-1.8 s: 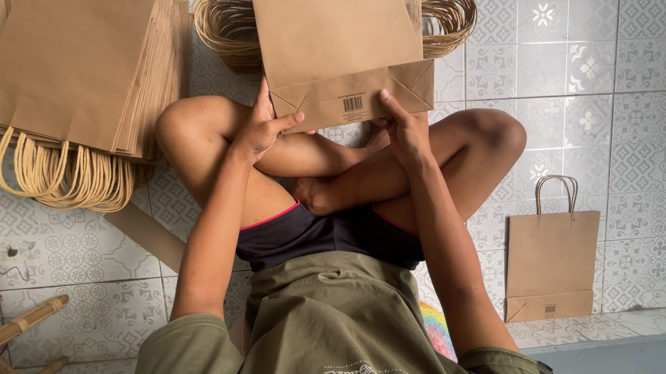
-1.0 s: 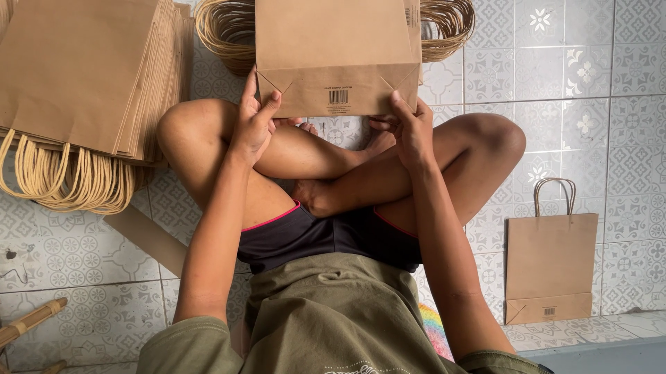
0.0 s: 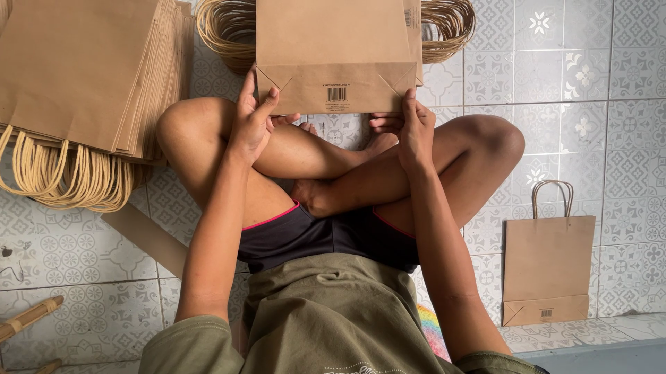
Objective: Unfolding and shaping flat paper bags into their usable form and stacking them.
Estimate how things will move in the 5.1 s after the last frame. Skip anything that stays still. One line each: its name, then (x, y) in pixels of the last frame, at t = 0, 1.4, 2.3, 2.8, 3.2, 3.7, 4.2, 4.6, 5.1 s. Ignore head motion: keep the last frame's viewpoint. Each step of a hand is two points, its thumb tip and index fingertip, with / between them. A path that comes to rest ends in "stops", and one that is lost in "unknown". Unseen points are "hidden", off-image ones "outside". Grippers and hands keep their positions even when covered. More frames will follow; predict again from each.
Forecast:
brown paper bag with twisted handles: (334, 39) (347, 56) (345, 58) (346, 58) (347, 60) (344, 49) outside outside outside
left hand: (276, 91)/(269, 60) (308, 120)/(298, 92) (307, 120)/(296, 86) (305, 118)/(296, 86) (309, 136)/(301, 86) (297, 133)/(290, 84) (281, 92)/(295, 35) (282, 40)/(273, 1) (298, 34)/outside
right hand: (414, 92)/(390, 105) (381, 94)/(390, 93) (403, 92)/(406, 93) (393, 90)/(401, 88) (415, 87)/(412, 90) (443, 87)/(417, 85) (432, 42)/outside (413, 38)/(416, 13) (467, 3)/outside

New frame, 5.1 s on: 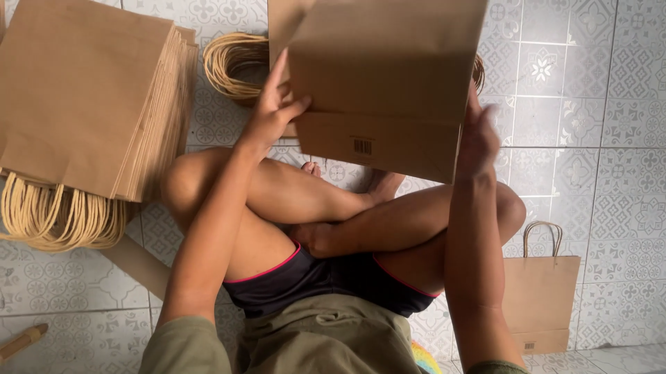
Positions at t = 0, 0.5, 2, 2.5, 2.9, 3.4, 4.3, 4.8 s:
brown paper bag with twisted handles: (383, 73) (295, 78) (429, 57) (323, 109) (382, 133) (344, 122) (382, 141) (399, 149)
left hand: (311, 102)/(285, 50) (315, 88)/(341, 89) (291, 99)/(260, 64) (335, 209)/(315, 123) (382, 265)/(381, 172) (351, 214)/(329, 142) (264, 175)/(258, 124) (278, 172)/(279, 126)
right hand: (491, 107)/(457, 71) (400, 95)/(439, 60) (504, 112)/(588, 116) (350, 243)/(360, 210) (357, 268)/(399, 173) (370, 216)/(363, 182) (455, 184)/(452, 181) (484, 193)/(476, 176)

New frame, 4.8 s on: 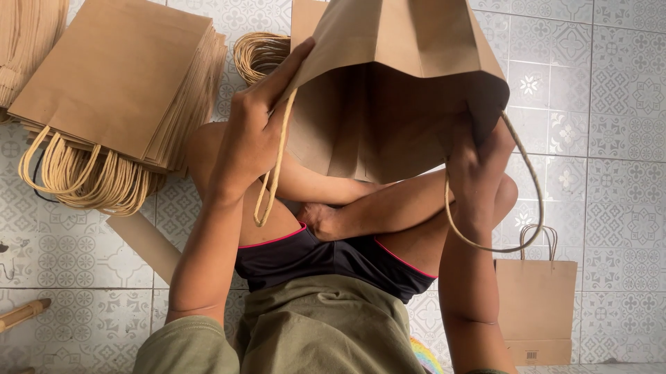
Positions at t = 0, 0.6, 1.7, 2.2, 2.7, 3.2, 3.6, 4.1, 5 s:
brown paper bag with twisted handles: (395, 78) (362, 57) (370, 46) (361, 72) (361, 76) (358, 81) stops
left hand: (300, 92)/(306, 42) (283, 68)/(292, 36) (209, 4)/outside (236, 65)/(236, 52) (243, 62)/(248, 41) (254, 55)/(263, 48) (249, 55)/(259, 57) (254, 62)/(261, 55) (331, 74)/(329, 48)
right hand: (466, 128)/(458, 112) (408, 87)/(443, 32) (448, 41)/(449, 29) (419, 80)/(430, 54) (417, 85)/(431, 64) (388, 94)/(418, 66) stops

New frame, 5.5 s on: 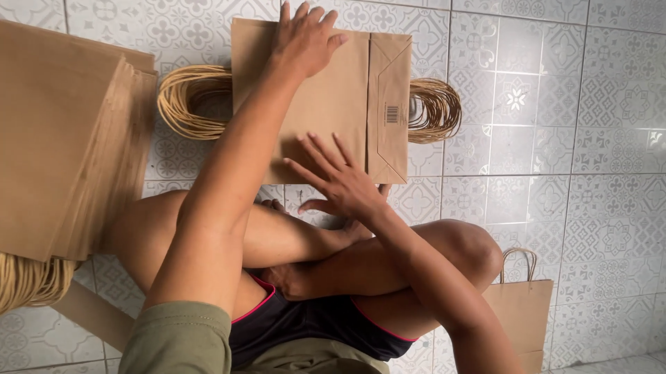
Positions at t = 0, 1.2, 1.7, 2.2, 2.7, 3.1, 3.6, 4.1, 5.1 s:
brown paper bag with twisted handles: (36, 135) (36, 135) (36, 135) (36, 135) (36, 135) (12, 150) (36, 147) (131, 121) (297, 172)
left hand: (345, 33)/(331, 13) (307, 95)/(293, 55) (306, 92)/(291, 52) (304, 94)/(292, 55) outside outside outside outside (114, 165)/(155, 114)
right hand: (299, 211)/(287, 158) (356, 128)/(378, 84) (389, 110)/(404, 91) (387, 107)/(405, 84) (168, 54)/(165, 43) (104, 85)/(108, 57) (122, 97)/(123, 64) (274, 144)/(277, 134) (413, 178)/(440, 122)

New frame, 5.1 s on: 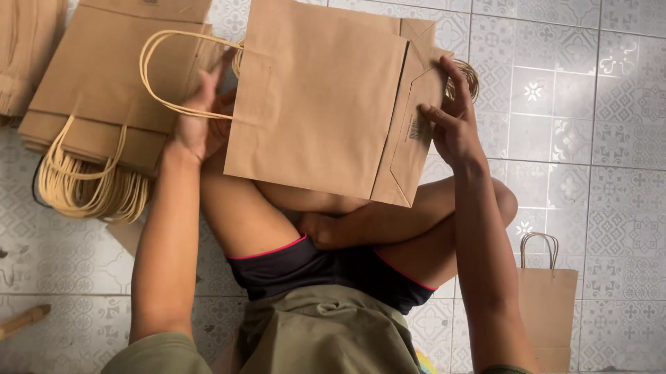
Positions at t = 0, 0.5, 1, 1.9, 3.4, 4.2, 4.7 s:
brown paper bag with twisted handles: (329, 104) (347, 98) (349, 101) (344, 110) (366, 63) (358, 62) (363, 67)
left hand: (200, 69)/(227, 49) (255, 98)/(258, 66) (251, 101)/(257, 70) (250, 97)/(258, 66) (295, 92)/(297, 95) (299, 89)/(294, 98) (318, 99)/(313, 96)
right hand: (425, 105)/(448, 56) (418, 107)/(436, 89) (418, 103)/(436, 98) (445, 91)/(436, 112) (423, 95)/(410, 102) (408, 104)/(402, 106) (406, 109)/(405, 112)

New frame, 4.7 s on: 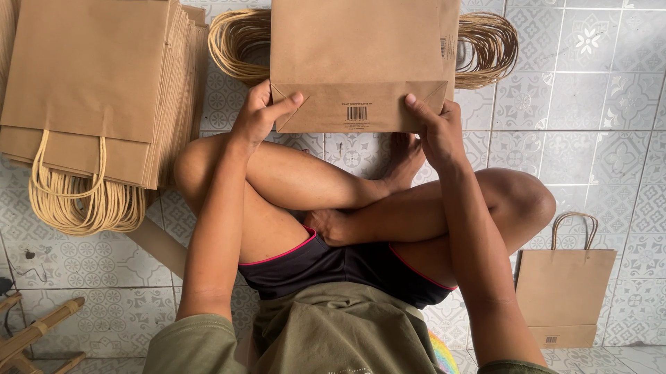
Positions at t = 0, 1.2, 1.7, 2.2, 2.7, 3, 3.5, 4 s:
brown paper bag with twisted handles: (359, 48) (355, 53) (353, 61) (362, 47) (379, 61) (402, 89) (363, 163) (365, 210)
left hand: (302, 97)/(297, 91) (294, 96)/(290, 98) (289, 101)/(272, 59) (296, 118)/(281, 75) (294, 125)/(287, 100) (302, 144)/(289, 99) (308, 106)/(295, 59) (330, 127)/(325, 91)
right hand: (411, 99)/(411, 101) (409, 100)/(411, 101) (423, 104)/(418, 78) (423, 108)/(443, 74) (417, 127)/(434, 104) (453, 159)/(456, 133) (446, 228)/(418, 184) (416, 266)/(372, 234)

